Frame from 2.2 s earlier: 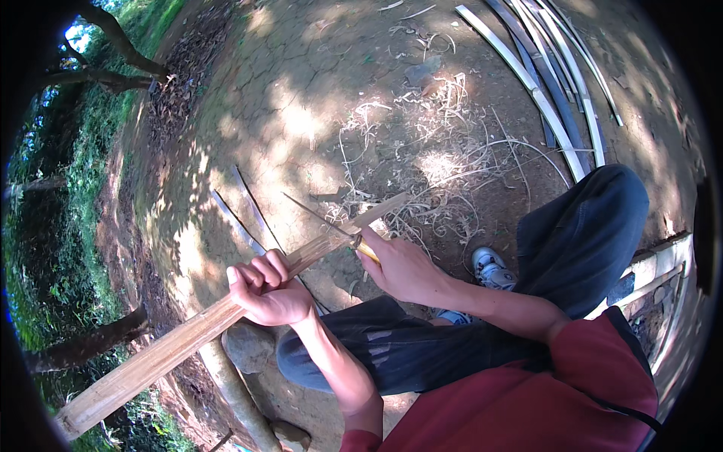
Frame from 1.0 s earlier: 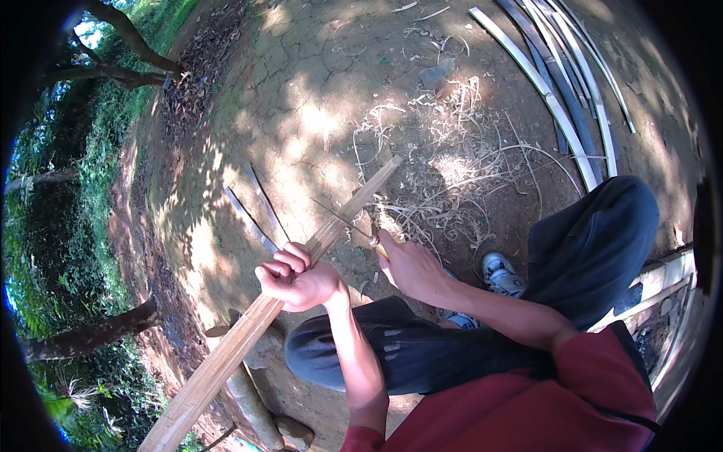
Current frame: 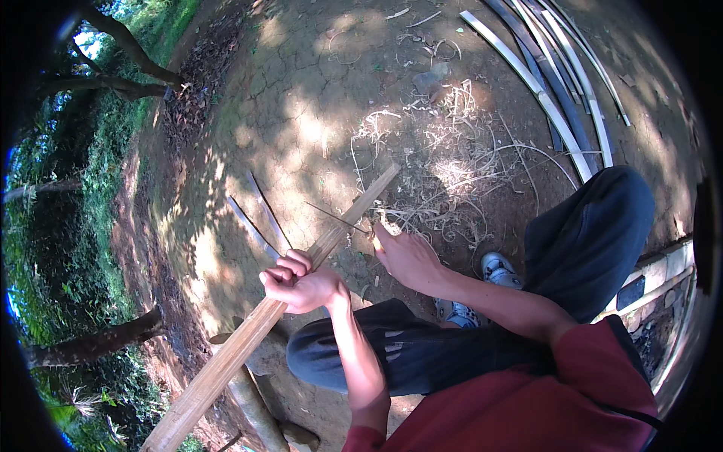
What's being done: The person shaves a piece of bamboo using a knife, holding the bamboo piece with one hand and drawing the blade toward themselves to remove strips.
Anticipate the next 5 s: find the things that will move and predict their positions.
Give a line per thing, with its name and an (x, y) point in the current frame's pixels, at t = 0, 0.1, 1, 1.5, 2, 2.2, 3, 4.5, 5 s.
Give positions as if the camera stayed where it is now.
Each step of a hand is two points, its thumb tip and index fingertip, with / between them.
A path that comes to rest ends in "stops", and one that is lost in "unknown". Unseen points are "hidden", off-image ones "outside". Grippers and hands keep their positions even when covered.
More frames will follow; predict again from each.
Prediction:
long flat bamboo slat: (314, 254) (313, 251) (313, 250) (277, 274) (276, 264) (279, 264) (301, 269) (298, 280) (293, 281)
yellow-handled knife: (357, 228) (351, 230) (353, 220) (340, 236) (359, 206) (338, 237) (356, 221) (351, 228) (371, 212)
left hand: (260, 273)/(287, 285) (258, 272)/(285, 284) (259, 269)/(287, 279) (197, 327)/(229, 304) (195, 313)/(230, 302) (210, 305)/(236, 305) (246, 319)/(265, 317) (242, 323)/(264, 325) (237, 323)/(257, 325)
right hand: (380, 251)/(382, 229) (380, 256)/(380, 232) (390, 245)/(385, 231) (369, 265)/(376, 249) (390, 237)/(393, 221) (374, 259)/(373, 235) (386, 246)/(390, 229) (382, 252)/(384, 231) (398, 241)/(400, 226)

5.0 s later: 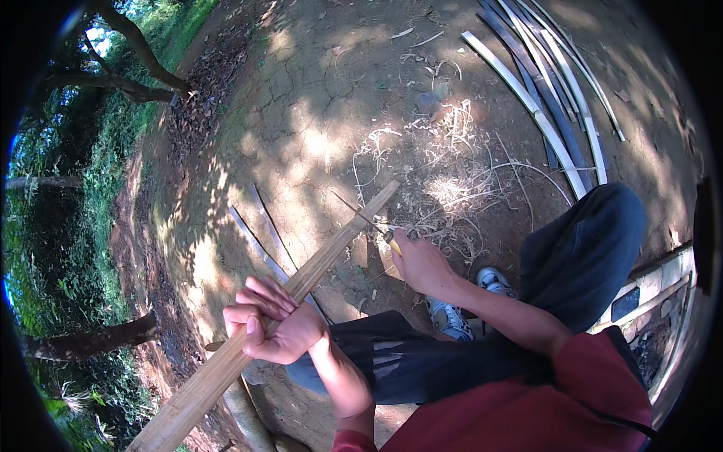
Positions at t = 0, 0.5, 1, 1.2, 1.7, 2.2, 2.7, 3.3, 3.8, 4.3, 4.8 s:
yellow-handled knife: (374, 225) (358, 236) (372, 224) (370, 224) (359, 235) (366, 229) (347, 252) (356, 233) (355, 236) (360, 229) (361, 234)
left hand: (245, 319)/(264, 323) (251, 317)/(268, 319) (256, 321)/(274, 324) (259, 321)/(278, 323) (254, 325)/(271, 325) (262, 319)/(276, 320) (243, 318)/(259, 321) (240, 317)/(255, 319) (246, 321)/(262, 323) (243, 318)/(260, 324) (237, 317)/(256, 321)
right hand: (399, 254)/(401, 240) (384, 261)/(385, 241) (397, 252)/(400, 237) (393, 254)/(396, 239) (388, 265)/(390, 245) (388, 257)/(391, 239) (384, 280)/(383, 257) (384, 259)/(387, 244) (390, 257)/(387, 235) (390, 248)/(386, 226) (389, 257)/(388, 236)

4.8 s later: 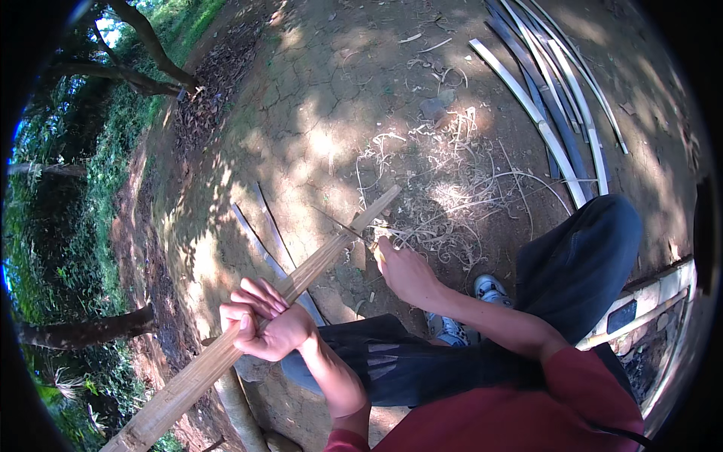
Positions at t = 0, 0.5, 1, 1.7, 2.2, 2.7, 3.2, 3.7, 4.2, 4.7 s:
long flat bamboo slat: (294, 285) (294, 277) (297, 277) (301, 276) (291, 277) (289, 281) (288, 279) (291, 274) (272, 260) (267, 271)
yellow-handled knife: (359, 237) (405, 231) (355, 240) (358, 239) (356, 242) (357, 242) (359, 241) (381, 223) (390, 224) (407, 205)
left hand: (236, 314)/(254, 318) (234, 311)/(253, 316) (240, 313)/(258, 318) (244, 315)/(261, 318) (238, 314)/(250, 320) (234, 315)/(248, 319) (237, 311)/(250, 316) (236, 307)/(249, 313) (204, 289)/(219, 301) (212, 314)/(212, 314)
right hand: (386, 262)/(386, 240) (416, 244)/(420, 235) (373, 263)/(382, 251) (377, 262)/(384, 247) (378, 265)/(385, 252) (382, 275)/(385, 252) (380, 271)/(384, 249) (391, 246)/(397, 235) (403, 239)/(409, 233) (414, 221)/(422, 217)

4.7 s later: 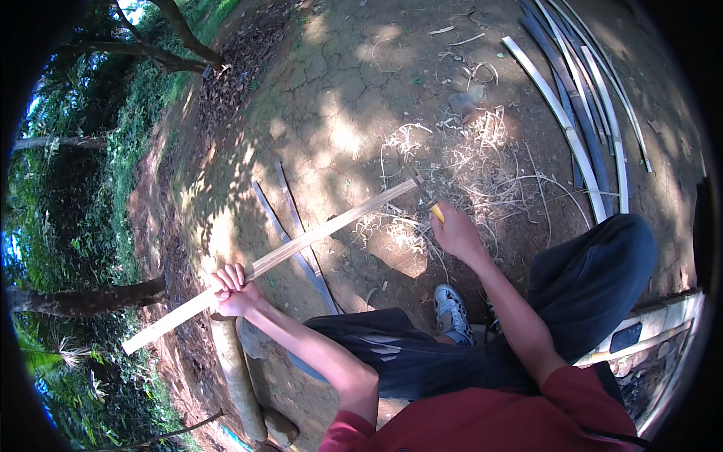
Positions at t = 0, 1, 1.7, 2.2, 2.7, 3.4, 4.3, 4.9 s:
long flat bamboo slat: (282, 253) (315, 253) (324, 258) (326, 253) (332, 261) (347, 264) (342, 247) (346, 253)
yellow-handled knife: (428, 199) (389, 232) (394, 231) (413, 222) (419, 223) (418, 223) (424, 225) (427, 225)
left hand: (224, 291)/(224, 291) (252, 275)/(256, 286) (265, 283)/(266, 294) (269, 279)/(268, 287) (282, 292)/(278, 298) (302, 296)/(293, 302) (296, 275)/(289, 283) (305, 288)/(297, 294)
right hand: (434, 216)/(442, 212) (405, 257)/(412, 246) (418, 254)/(424, 244) (427, 245)/(433, 235) (434, 243)/(441, 233) (433, 241)/(443, 234) (437, 244)/(445, 230) (439, 247)/(446, 237)

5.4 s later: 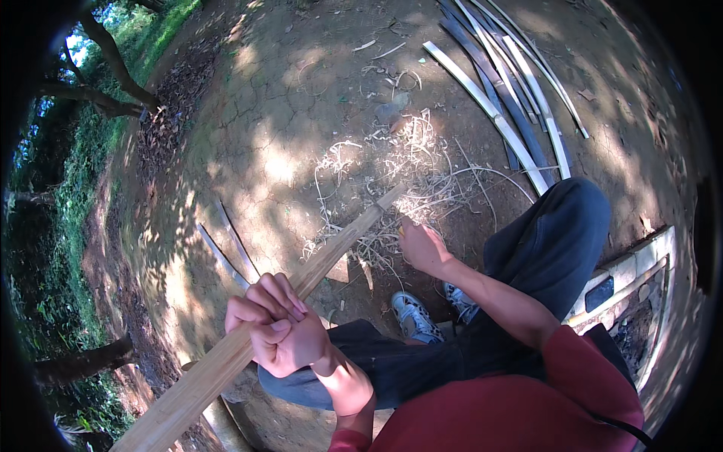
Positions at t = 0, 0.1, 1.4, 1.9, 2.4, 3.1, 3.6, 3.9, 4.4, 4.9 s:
long flat bamboo slat: (305, 279) (297, 280) (307, 275) (309, 274) (306, 274) (298, 281) (302, 280) (307, 284) (295, 277) (291, 269)
yellow-handled knife: (392, 218) (379, 228) (352, 238) (379, 227) (372, 228) (366, 231) (385, 215) (369, 231) (370, 233) (382, 223)
left hand: (275, 322)/(266, 327) (272, 321)/(263, 327) (286, 330)/(272, 335) (285, 328)/(273, 334) (283, 327)/(270, 331) (273, 329)/(262, 332) (277, 331)/(266, 335) (283, 343)/(266, 344) (268, 332)/(252, 337) (259, 320)/(243, 324)
right hand: (397, 241)/(402, 231) (391, 246)/(396, 234) (383, 256)/(387, 241) (389, 243)/(396, 234) (390, 239)/(395, 228) (387, 240)/(393, 224) (390, 227)/(397, 216) (378, 249)/(384, 235) (382, 242)/(390, 235) (387, 235)/(393, 228)

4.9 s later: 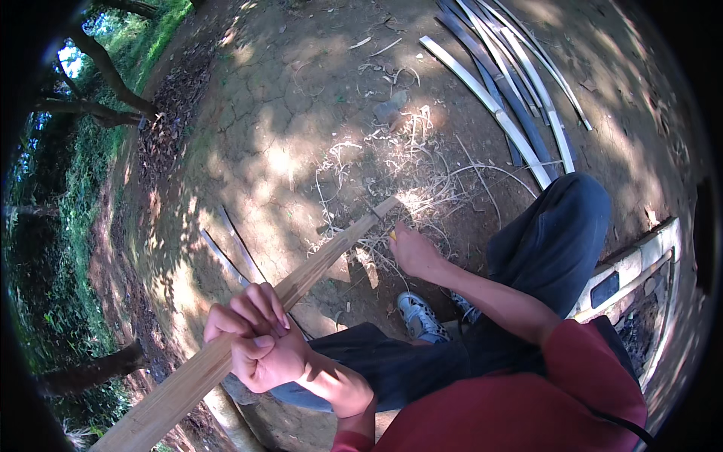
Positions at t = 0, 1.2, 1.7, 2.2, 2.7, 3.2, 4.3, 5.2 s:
long flat bamboo slat: (294, 287) (293, 288) (289, 295) (288, 287) (287, 287) (280, 287) (276, 291) (280, 294)
yellow-handled knife: (386, 225) (399, 214) (378, 217) (390, 209) (406, 206) (398, 212) (394, 209) (414, 211)
left hand: (264, 339)/(249, 343) (260, 334)/(252, 341) (256, 340)/(249, 345) (249, 337)/(240, 339) (251, 334)/(240, 335) (241, 331)/(232, 335) (249, 334)/(241, 344) (251, 340)/(238, 343)
right hand: (392, 237)/(398, 229) (397, 227)/(404, 223) (397, 229)/(401, 225) (397, 222)/(398, 219) (408, 214)/(413, 215) (400, 228)/(408, 218) (406, 224)/(409, 218) (422, 223)/(424, 218)

